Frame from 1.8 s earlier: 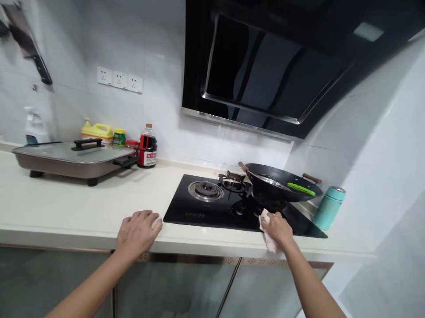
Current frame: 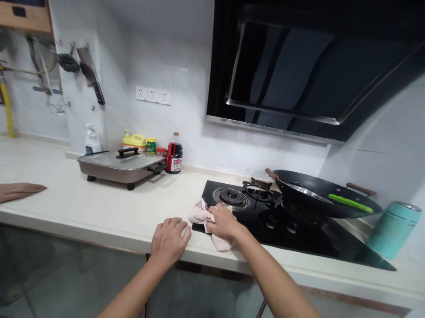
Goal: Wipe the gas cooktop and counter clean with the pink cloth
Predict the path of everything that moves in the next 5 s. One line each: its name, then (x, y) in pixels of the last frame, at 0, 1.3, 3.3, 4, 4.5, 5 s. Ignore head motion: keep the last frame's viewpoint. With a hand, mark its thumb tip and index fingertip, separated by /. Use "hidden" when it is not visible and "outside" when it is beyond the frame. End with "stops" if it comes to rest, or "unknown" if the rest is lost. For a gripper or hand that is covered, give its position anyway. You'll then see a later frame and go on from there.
pink cloth: (209, 222) (271, 213) (204, 233) hidden hidden (228, 251)
left hand: (187, 226)/(188, 226) (186, 226)/(187, 226) (184, 223)/(183, 226) (186, 223)/(185, 226) (190, 225)/(188, 223) (230, 275)/(231, 231)
right hand: (209, 224)/(209, 212) (281, 226)/(274, 214) (205, 238)/(210, 227) unknown

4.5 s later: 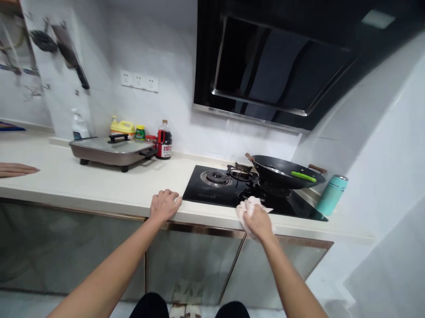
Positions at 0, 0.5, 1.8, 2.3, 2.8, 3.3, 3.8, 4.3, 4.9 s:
pink cloth: hidden (209, 212) (187, 213) (113, 205) (219, 216) (232, 218) (144, 209) (188, 213) (239, 223)
left hand: (179, 197)/(178, 197) (210, 227)/(212, 197) (184, 225)/(186, 205) (111, 218)/(118, 198) (227, 225)/(231, 218) (232, 232)/(241, 225) (134, 226)/(146, 205) (185, 231)/(194, 210) (240, 237)/(246, 217)

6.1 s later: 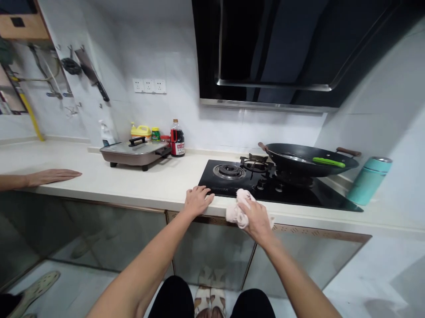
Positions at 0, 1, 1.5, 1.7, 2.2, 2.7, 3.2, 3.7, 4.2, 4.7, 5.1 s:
pink cloth: (244, 208) (230, 206) (270, 204) (295, 208) (241, 196) (246, 187) (213, 186) (262, 197) (323, 203) (227, 190) (222, 202)
left hand: (212, 194)/(211, 191) (216, 195)/(212, 190) (216, 195)/(212, 190) (217, 195)/(213, 190) (217, 194)/(213, 191) (218, 196)/(213, 191) (220, 201)/(210, 181) (216, 198)/(212, 189) (218, 198)/(212, 189) (213, 193)/(213, 186) (216, 196)/(213, 183)
right hand: (242, 220)/(238, 206) (229, 216)/(226, 202) (265, 201)/(269, 198) (290, 202)/(300, 200) (235, 197)/(242, 193) (239, 183)/(248, 178) (213, 192)/(211, 183) (269, 207)/(265, 196) (322, 205)/(325, 198) (217, 193)/(219, 188) (234, 189)/(229, 187)

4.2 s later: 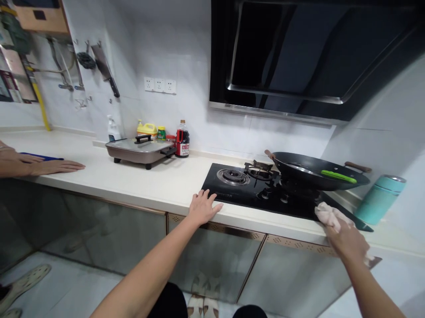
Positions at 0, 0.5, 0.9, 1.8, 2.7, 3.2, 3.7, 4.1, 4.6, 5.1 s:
pink cloth: (329, 218) (230, 197) (225, 208) (239, 199) (217, 212) (247, 215) (182, 201) (160, 198) (241, 214) (200, 206)
left hand: (220, 204)/(215, 194) (216, 198)/(216, 191) (219, 201)/(217, 188) (253, 203)/(247, 197) (232, 216)/(225, 208) (252, 231)/(256, 217) (174, 215)/(179, 205) (157, 211)/(159, 194) (239, 223)/(245, 216) unknown
right hand: (329, 220)/(332, 212) (220, 199)/(222, 193) (239, 196)/(233, 193) (271, 219)/(267, 208) stops

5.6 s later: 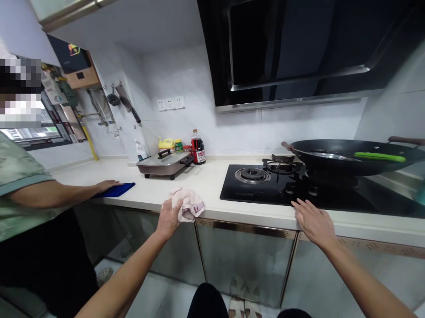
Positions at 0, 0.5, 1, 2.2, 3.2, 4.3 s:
pink cloth: (187, 204) (277, 214) (274, 214) (344, 237) (313, 207) (251, 203)
left hand: (182, 215)/(183, 202) (270, 222)/(277, 213) (273, 233)/(273, 205) (235, 197)/(230, 192) stops
right hand: (299, 213)/(292, 203) (298, 212)/(292, 203) (265, 220)/(266, 201) (358, 231)/(343, 215) (321, 196)/(310, 185) (244, 210)/(243, 191)

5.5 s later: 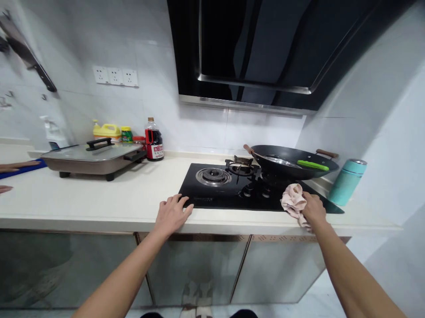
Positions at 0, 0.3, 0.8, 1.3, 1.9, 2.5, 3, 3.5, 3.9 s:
pink cloth: (294, 202) (277, 201) (222, 208) (284, 200) (280, 201) (224, 209) (315, 202) (299, 208) (220, 221)
right hand: (297, 199)/(298, 193) (274, 198)/(278, 195) (223, 209)/(220, 198) (283, 193)/(287, 192) (277, 196)/(282, 194) (226, 207)/(223, 198) (317, 199)/(321, 198) (301, 204)/(307, 202) (220, 226)/(223, 210)

